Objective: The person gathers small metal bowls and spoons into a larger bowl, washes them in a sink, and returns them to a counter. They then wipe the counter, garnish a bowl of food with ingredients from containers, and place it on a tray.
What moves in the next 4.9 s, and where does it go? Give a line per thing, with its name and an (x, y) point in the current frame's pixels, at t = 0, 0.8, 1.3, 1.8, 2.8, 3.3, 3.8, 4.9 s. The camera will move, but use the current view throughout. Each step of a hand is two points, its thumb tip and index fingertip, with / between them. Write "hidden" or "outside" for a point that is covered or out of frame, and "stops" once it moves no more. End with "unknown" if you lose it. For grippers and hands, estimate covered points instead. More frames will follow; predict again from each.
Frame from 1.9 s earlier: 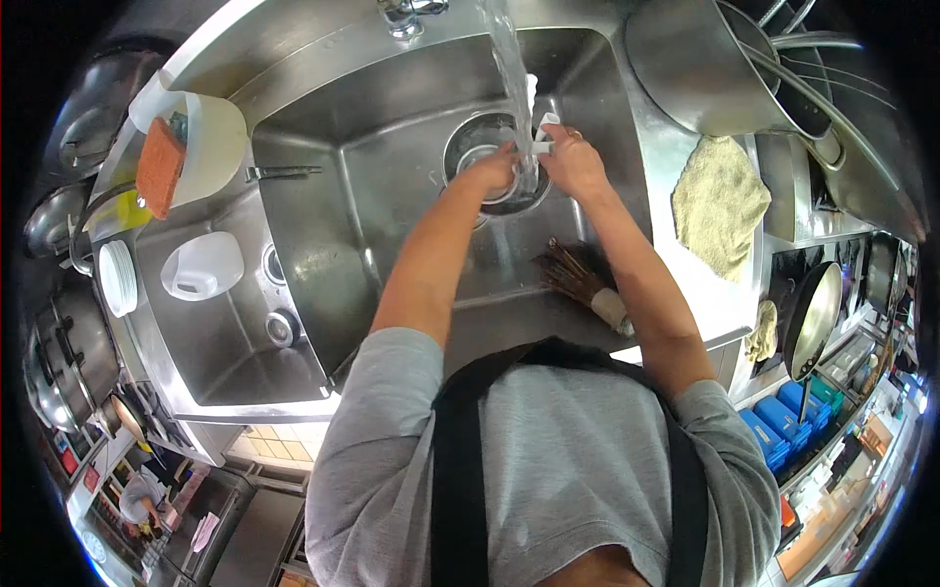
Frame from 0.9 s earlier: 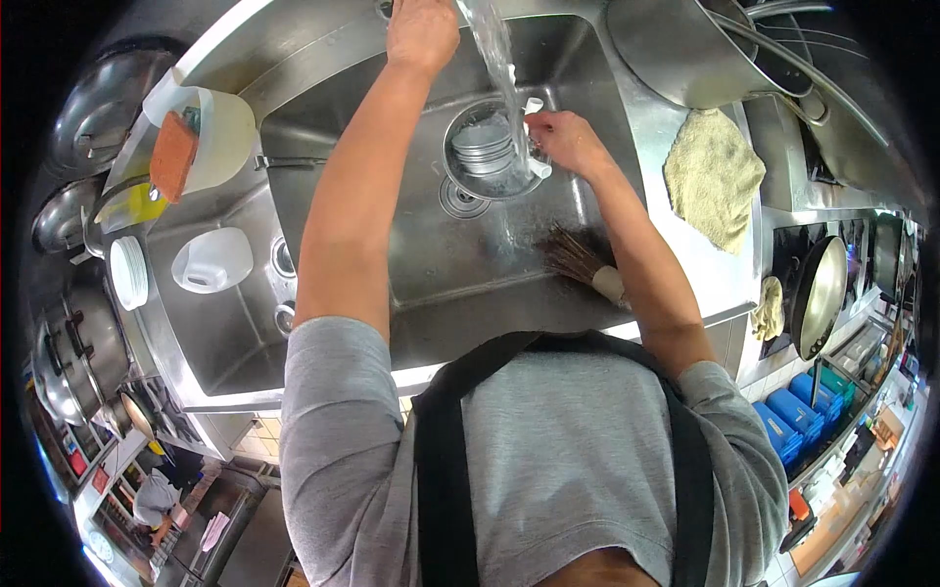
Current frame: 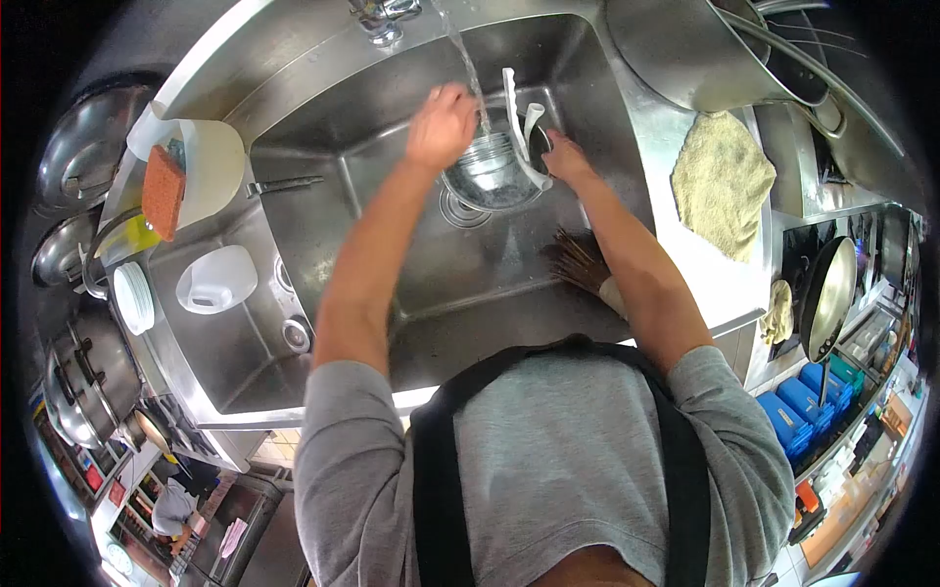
large steel bowl holding small metal bowls and white utensils: (493, 161) (498, 234) (542, 356) (603, 419) (688, 509) (756, 508) (807, 488) (888, 388)
left hand: (469, 115)/(475, 98) (436, 222)/(423, 205) (472, 325)/(463, 280) (566, 417)/(559, 349) (681, 497)/(686, 492) (769, 494)/(771, 490) (820, 470)/(820, 469) (893, 377)/(893, 375)
right hand: (545, 152)/(547, 127) (570, 225)/(577, 214) (618, 376)/(627, 361) (668, 426)/(678, 422) (700, 516)/(704, 516) (750, 516)/(752, 517) (796, 502)/(797, 505) (883, 400)/(884, 402)

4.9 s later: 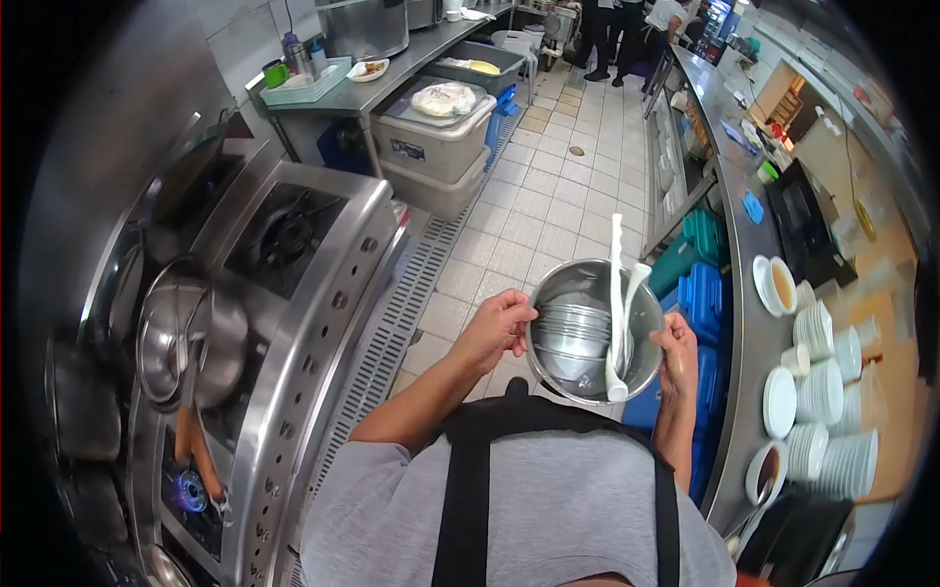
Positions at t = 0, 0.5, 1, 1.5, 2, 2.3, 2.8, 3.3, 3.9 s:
large steel bowl holding small metal bowls and white utensils: (593, 332) (561, 122) (555, 60) (488, 27) (427, 44) (416, 56) (417, 53) (422, 42) (435, 20)
white towel with pink print: hidden (475, 15) (475, 15) (475, 15) (475, 15) (472, 16) (461, 21) (426, 36) (467, 25)
left hand: (536, 314)/(530, 313) (527, 120)/(518, 118) (532, 68)/(527, 64) (476, 34)/(472, 31) (433, 43)/(433, 43) (426, 54)/(429, 54) (427, 50)/(428, 48) (431, 40)/(429, 39) (436, 24)/(434, 23)
right hand: (653, 335)/(664, 331) (597, 126)/(601, 120) (575, 54)/(578, 53) (495, 18)/(496, 19) (476, 10)/(474, 11) (469, 17)/(466, 15) (462, 24)/(456, 21) (424, 40)/(413, 38) (473, 23)/(469, 22)

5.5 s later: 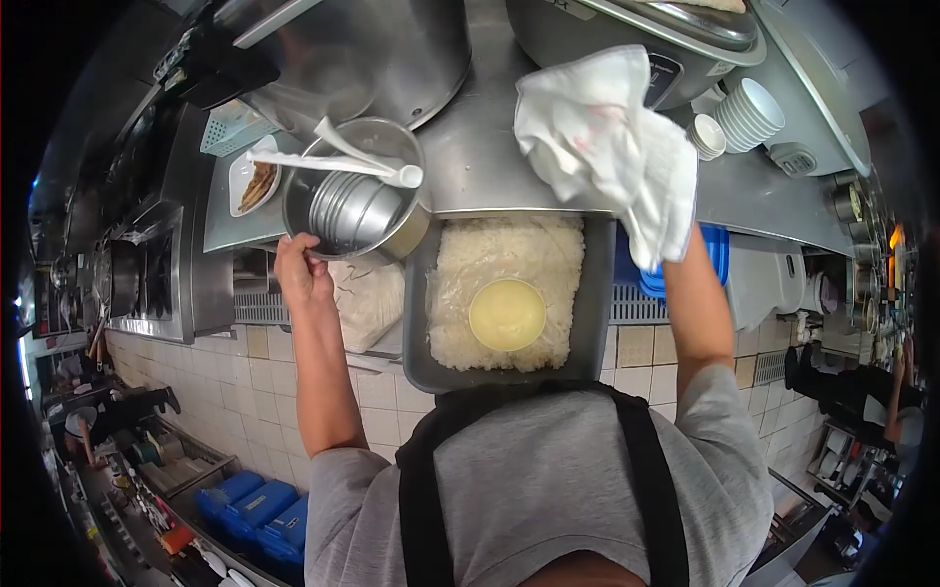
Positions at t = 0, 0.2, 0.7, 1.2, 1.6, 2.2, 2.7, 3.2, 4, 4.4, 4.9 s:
large steel bowl holding small metal bowls and white utensils: (355, 191) (327, 199) (300, 198) (296, 199) (292, 198) (301, 199) (301, 200) (297, 202) (325, 207) (453, 146) (503, 110)
white towel with pink print: (609, 144) (523, 144) (513, 149) (472, 105) (456, 114) (530, 177) (549, 188) (542, 181) (535, 171) stops
left hand: (314, 235)/(299, 238) (292, 247)/(279, 252) (267, 245)/(257, 253) (267, 244)/(257, 253) (268, 244)/(257, 254) (267, 245)/(257, 252) (268, 246)/(258, 251) (267, 243)/(256, 251) (290, 255)/(276, 263) (391, 185)/(369, 183) (446, 133)/(435, 140)
right hand: (614, 132)/(593, 119) (554, 132)/(533, 132) (569, 206)/(549, 180) outside outside/(571, 5) (549, 108)/(538, 98) (661, 210)/(660, 200) (616, 145)/(634, 144) unknown

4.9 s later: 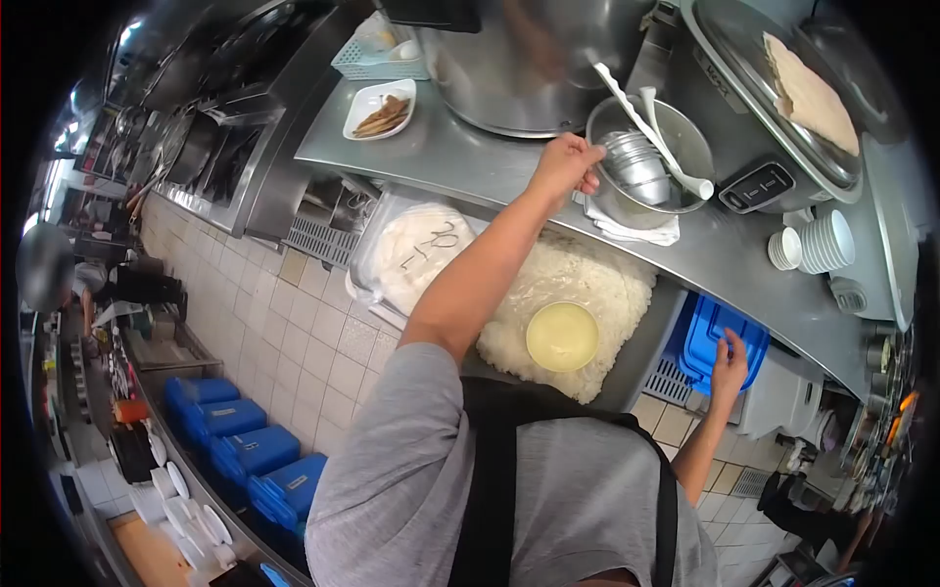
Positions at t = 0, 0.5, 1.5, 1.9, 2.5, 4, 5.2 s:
large steel bowl holding small metal bowls and white utensils: (646, 158) (636, 175) stops
bright blue cloth: hidden outside outside outside (273, 437) (362, 110) (353, 535)
small white dish of fried fish: (380, 112) (380, 112) (380, 112) (380, 112) (380, 112) (299, 110) hidden
left hand: (600, 156)/(587, 157) (494, 415)/(499, 408) (360, 550)/(362, 545) (338, 577)/(344, 574) (267, 441)/(276, 433) (278, 118)/(290, 109) (356, 460)/(372, 472)
right hand: (726, 341)/(731, 330) (558, 533)/(568, 530) outside outside (319, 475)/(327, 454) (343, 113)/(364, 94) (349, 549)/(359, 552)

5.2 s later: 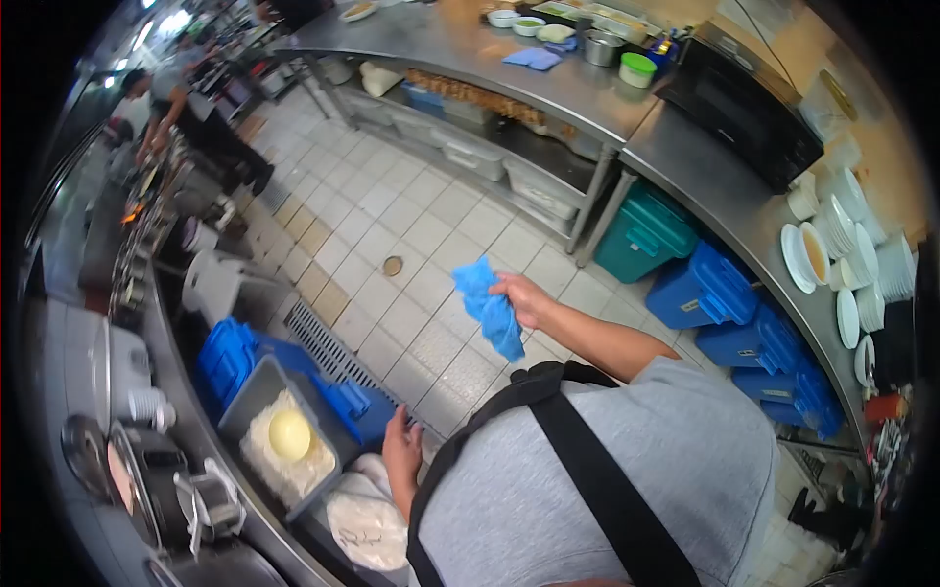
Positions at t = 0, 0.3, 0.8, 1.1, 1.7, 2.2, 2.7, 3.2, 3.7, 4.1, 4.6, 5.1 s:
bright blue cloth: (489, 307) (653, 170) (626, 113) (602, 80) (575, 47) (514, 32) (364, 50) (444, 15) (350, 24) (370, 20) (471, 36) (513, 34)
lavender cloth: (532, 59) (532, 59) (532, 59) (532, 59) (540, 54) (561, 60) stops
white bowl of stir-fried noodles: (357, 12) (357, 12) (357, 12) (357, 12) (357, 12) (357, 12) (357, 12) (357, 12) (357, 12) (357, 12) (363, 16) (395, 28)
left hand: (411, 429)/(398, 411) (426, 333)/(418, 316) (388, 197)/(386, 186) (454, 102)/(459, 95) (535, 53)/(545, 45) (494, 27)/(502, 15) (329, 74)/(330, 74) (318, 72)/(318, 71) (330, 35)/(332, 34) (338, 20)/(339, 23) (347, 22)/(348, 20) (372, 32)/(372, 32)
right hand: (490, 290)/(479, 282) (660, 166)/(661, 157) (608, 107)/(620, 103) (588, 75)/(600, 71) (563, 57)/(567, 51) (505, 44)/(516, 36) (368, 61)/(360, 60) (445, 18)/(450, 14) (351, 34)/(351, 31) (373, 32)/(372, 32) (469, 46)/(479, 40) (563, 23)/(571, 23)

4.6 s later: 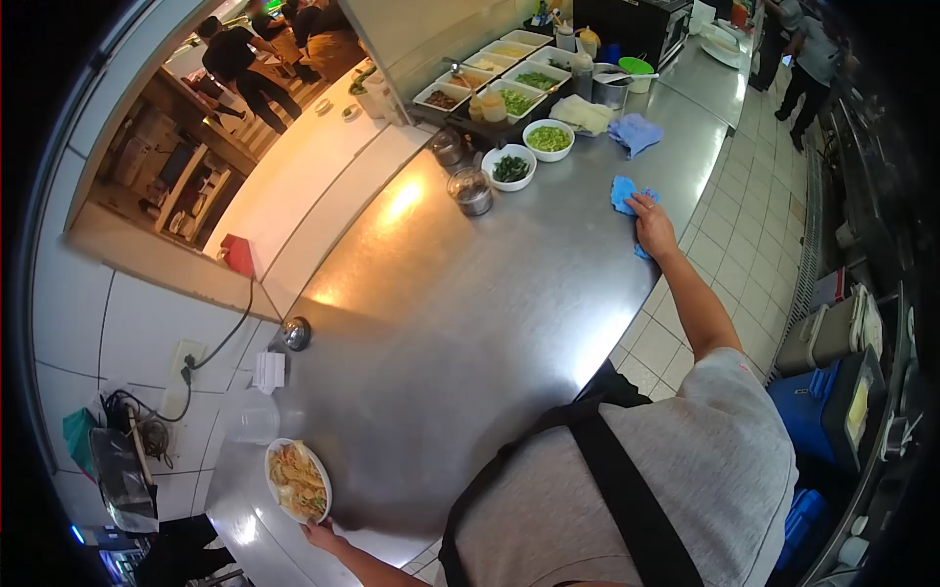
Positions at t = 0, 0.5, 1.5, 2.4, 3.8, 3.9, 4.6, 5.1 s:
bright blue cloth: (633, 205) (649, 147) stops
white bowl of stir-fried noodles: (298, 481) (437, 397) (571, 249) (608, 198) (606, 203) stops
white plastic serving spoon: (623, 76) (614, 76) (618, 56) (607, 128) (606, 173) (612, 156) (632, 80) (632, 80)
left hand: (309, 516)/(298, 513) (443, 452)/(421, 456) (588, 299)/(563, 298) (637, 240)/(632, 248) (636, 243)/(632, 252) (637, 243)/(632, 252) (629, 244)/(606, 244) (615, 246)/(595, 244)
right hand: (642, 218)/(628, 202) (643, 90)/(637, 83) (657, 66)/(649, 61) (655, 136)/(641, 123) (655, 181)/(637, 166) (659, 166)/(642, 149) (651, 141)/(653, 140) (608, 146)/(605, 143)

